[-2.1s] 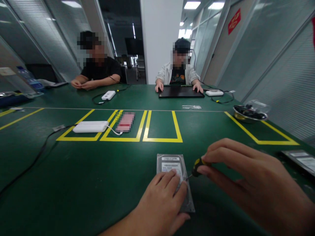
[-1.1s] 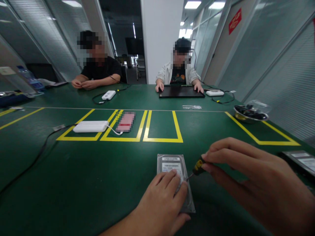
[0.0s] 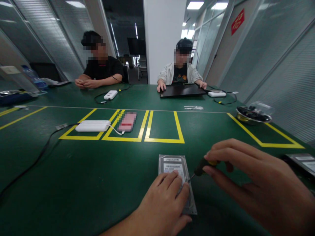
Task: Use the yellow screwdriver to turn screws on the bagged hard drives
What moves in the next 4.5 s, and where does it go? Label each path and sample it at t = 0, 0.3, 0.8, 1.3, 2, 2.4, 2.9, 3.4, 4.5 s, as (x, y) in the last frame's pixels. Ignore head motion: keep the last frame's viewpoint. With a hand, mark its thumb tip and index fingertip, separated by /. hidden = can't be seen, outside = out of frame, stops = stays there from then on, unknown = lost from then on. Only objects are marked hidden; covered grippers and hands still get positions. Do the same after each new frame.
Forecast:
left hand: (193, 222)/(191, 186) (193, 222)/(191, 185) (192, 223)/(191, 186) (194, 206)/(192, 187) (188, 184)/(190, 179) (189, 184)/(190, 180) (189, 184)/(190, 179) (190, 185)/(188, 178) (194, 203)/(191, 186)
right hand: (212, 166)/(206, 164) (216, 167)/(206, 164) (213, 166)/(207, 168) (216, 166)/(208, 167) (217, 167)/(206, 169) (216, 167)/(204, 168) (216, 164)/(205, 164) (216, 164)/(208, 165) (222, 163)/(205, 159)

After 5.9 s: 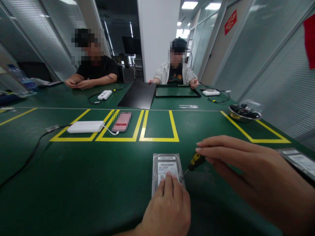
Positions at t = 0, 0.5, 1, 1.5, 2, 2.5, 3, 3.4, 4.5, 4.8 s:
right hand: (214, 156)/(198, 157) (216, 156)/(194, 156) (213, 158)/(193, 157) (212, 158)/(193, 157) (213, 156)/(193, 156) (210, 159)/(194, 158) (206, 161)/(194, 157) (208, 158)/(195, 156) stops

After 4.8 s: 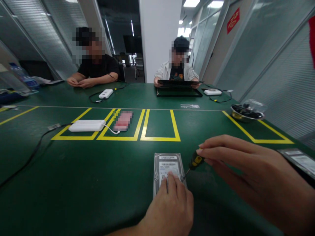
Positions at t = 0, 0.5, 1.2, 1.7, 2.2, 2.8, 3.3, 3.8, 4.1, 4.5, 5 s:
left hand: (190, 203)/(184, 184) (181, 181)/(180, 176) (182, 179)/(185, 176) stops
right hand: (214, 158)/(198, 159) (208, 157)/(199, 153) (207, 159)/(198, 158) (209, 158)/(195, 153) (210, 159)/(196, 155) (208, 155)/(197, 153) (210, 157)/(197, 154) (211, 155)/(197, 152) (208, 156)/(198, 154) (209, 155)/(196, 151) (211, 157)/(195, 151)

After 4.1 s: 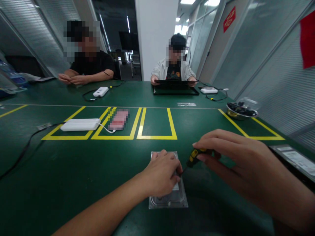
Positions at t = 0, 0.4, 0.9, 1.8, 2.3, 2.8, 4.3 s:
yellow and black screwdriver: (194, 157) (193, 156) (193, 156) (192, 156) (192, 158) (237, 154) (210, 157)
left hand: (178, 178)/(181, 176) (178, 178)/(181, 174) (178, 178)/(181, 175) (179, 178)/(181, 174) (179, 179)/(181, 175) (178, 179)/(180, 169) (177, 214)/(179, 176)
right hand: (204, 154)/(194, 152) (204, 152)/(191, 148) (206, 155)/(190, 149) (202, 156)/(192, 149) (197, 158)/(188, 146) (241, 164)/(244, 149) (210, 163)/(209, 157)

